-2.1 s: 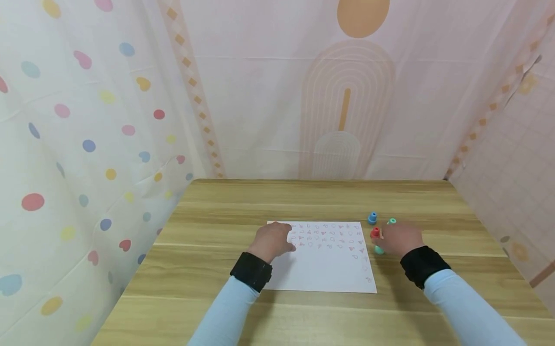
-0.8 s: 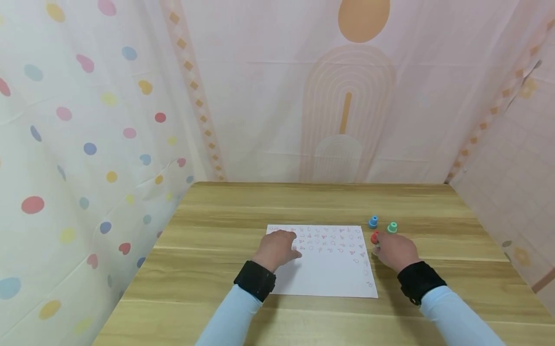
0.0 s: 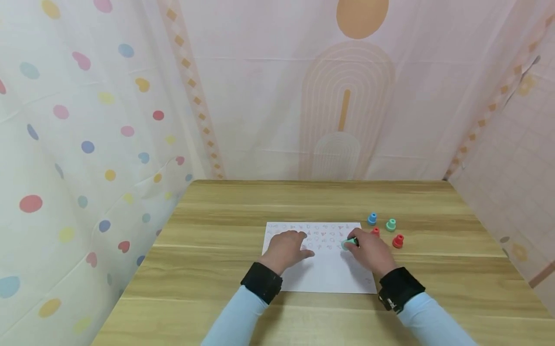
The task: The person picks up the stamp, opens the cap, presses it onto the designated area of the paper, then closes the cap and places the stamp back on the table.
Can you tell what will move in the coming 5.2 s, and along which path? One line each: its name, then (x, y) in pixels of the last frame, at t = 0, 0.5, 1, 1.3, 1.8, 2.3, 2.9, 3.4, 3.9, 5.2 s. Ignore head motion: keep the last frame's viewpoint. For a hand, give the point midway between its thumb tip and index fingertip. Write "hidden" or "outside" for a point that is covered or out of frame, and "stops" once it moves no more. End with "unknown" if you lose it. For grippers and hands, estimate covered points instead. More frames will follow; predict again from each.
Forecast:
mint green stamp: (352, 241) (336, 246) (328, 247) (328, 247) (330, 241) (341, 231) (346, 239) (343, 248) stops
mint green stamp cap: (345, 244) (330, 249) (320, 249) (321, 249) (318, 244) (310, 243) stops
left hand: (296, 245) (304, 247) (311, 251) (310, 253) (308, 250) (301, 247) stops
right hand: (333, 243) (318, 246) (310, 248) (309, 247) (313, 241) (326, 230) (329, 241) (328, 251) stops

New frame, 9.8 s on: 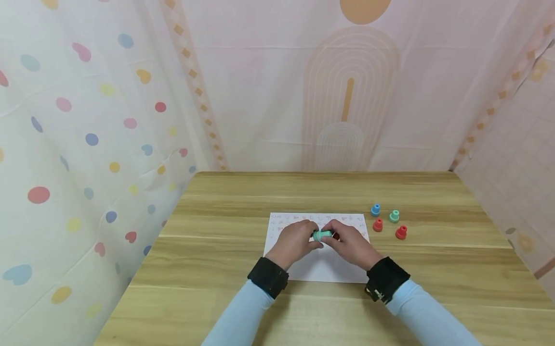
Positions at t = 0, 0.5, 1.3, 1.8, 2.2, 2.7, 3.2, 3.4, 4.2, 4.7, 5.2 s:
mint green stamp: (325, 235) (323, 236) (327, 233) (349, 230) (357, 230) (364, 234) (373, 242) (380, 247) (425, 255) (458, 251) (485, 243)
mint green stamp cap: (317, 235) (315, 237) (320, 235) (342, 232) (351, 232) (357, 236) (366, 244) (373, 249) (417, 257) (450, 253) (478, 246)
left hand: (306, 241) (306, 243) (306, 237) (300, 235) (296, 235) stops
right hand: (308, 236) (306, 238) (310, 234) (332, 231) (341, 233) (347, 236) (356, 244) (362, 249) (404, 254) (437, 249) (465, 240)

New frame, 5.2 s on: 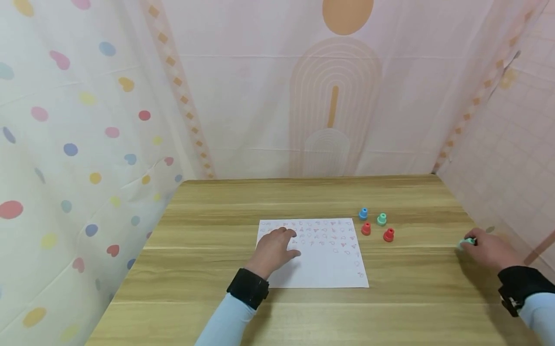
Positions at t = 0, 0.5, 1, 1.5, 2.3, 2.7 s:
mint green stamp: (467, 242) (458, 221) (456, 221) (448, 219) stops
mint green stamp cap: (461, 245) (453, 224) (452, 226) (450, 226) stops
right hand: (449, 240) (440, 220) (441, 223) (436, 222) (433, 201) (416, 193)

